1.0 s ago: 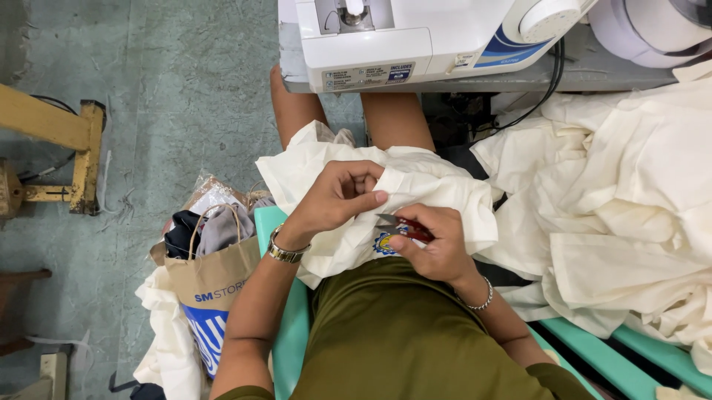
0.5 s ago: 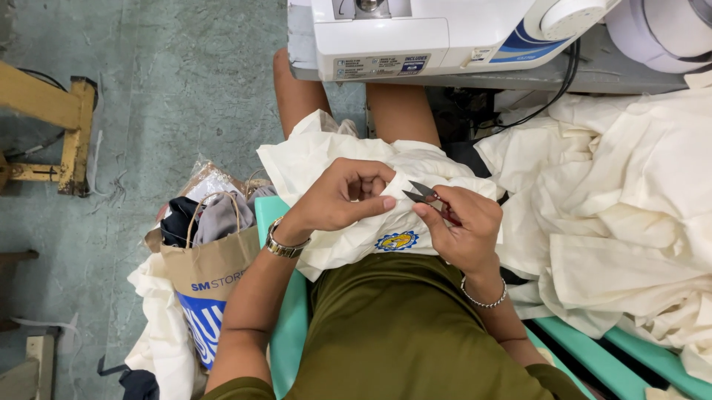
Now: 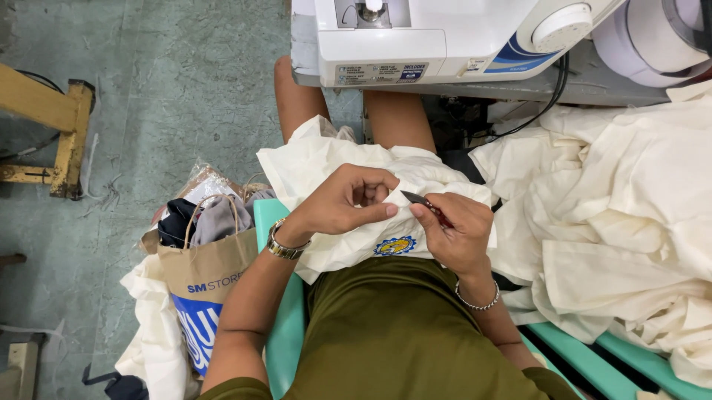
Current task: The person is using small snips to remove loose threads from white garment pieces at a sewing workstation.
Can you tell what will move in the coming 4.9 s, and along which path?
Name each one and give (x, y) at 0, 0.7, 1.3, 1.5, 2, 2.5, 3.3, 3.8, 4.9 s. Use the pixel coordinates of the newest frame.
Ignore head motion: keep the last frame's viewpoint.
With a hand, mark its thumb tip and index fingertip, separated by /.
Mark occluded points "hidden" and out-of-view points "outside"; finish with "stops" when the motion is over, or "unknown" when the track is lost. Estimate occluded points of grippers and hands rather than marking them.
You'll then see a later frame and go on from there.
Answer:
red-handled thread snips: (426, 207) (426, 203) (427, 199) (425, 205) (393, 230) (433, 203) (421, 193) (433, 191) (467, 172)
left hand: (394, 209)/(404, 197) (376, 205)/(407, 167) (387, 213)/(415, 169) (397, 231)/(426, 171) (401, 199)/(400, 196) (387, 190)/(400, 178) (387, 173)/(402, 168) (395, 179)/(417, 171) (392, 194)/(405, 193)
right hand: (414, 202)/(420, 207) (415, 200)/(420, 211) (421, 193)/(421, 211) (403, 204)/(417, 207) (383, 224)/(393, 225) (421, 202)/(423, 206) (414, 188)/(413, 203) (421, 186)/(425, 195) (475, 178)/(456, 179)

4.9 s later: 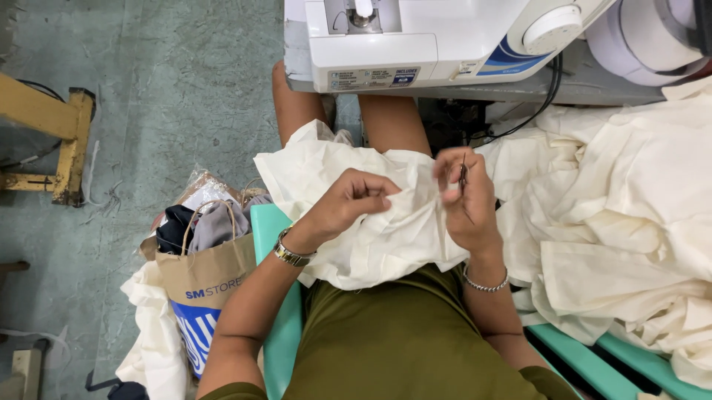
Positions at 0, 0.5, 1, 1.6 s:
red-handled thread snips: (463, 176) (513, 180) (460, 240) (413, 253)
white garment with blue and yellow emblem: (369, 209) (389, 207) (393, 216) (385, 204)
left hand: (390, 198)/(402, 197) (381, 227)/(402, 203) (438, 192)/(452, 144) (392, 196)/(398, 153)
right hand: (470, 182)/(453, 183) (470, 169)/(502, 178) (451, 196)/(469, 225) (396, 237)/(411, 247)

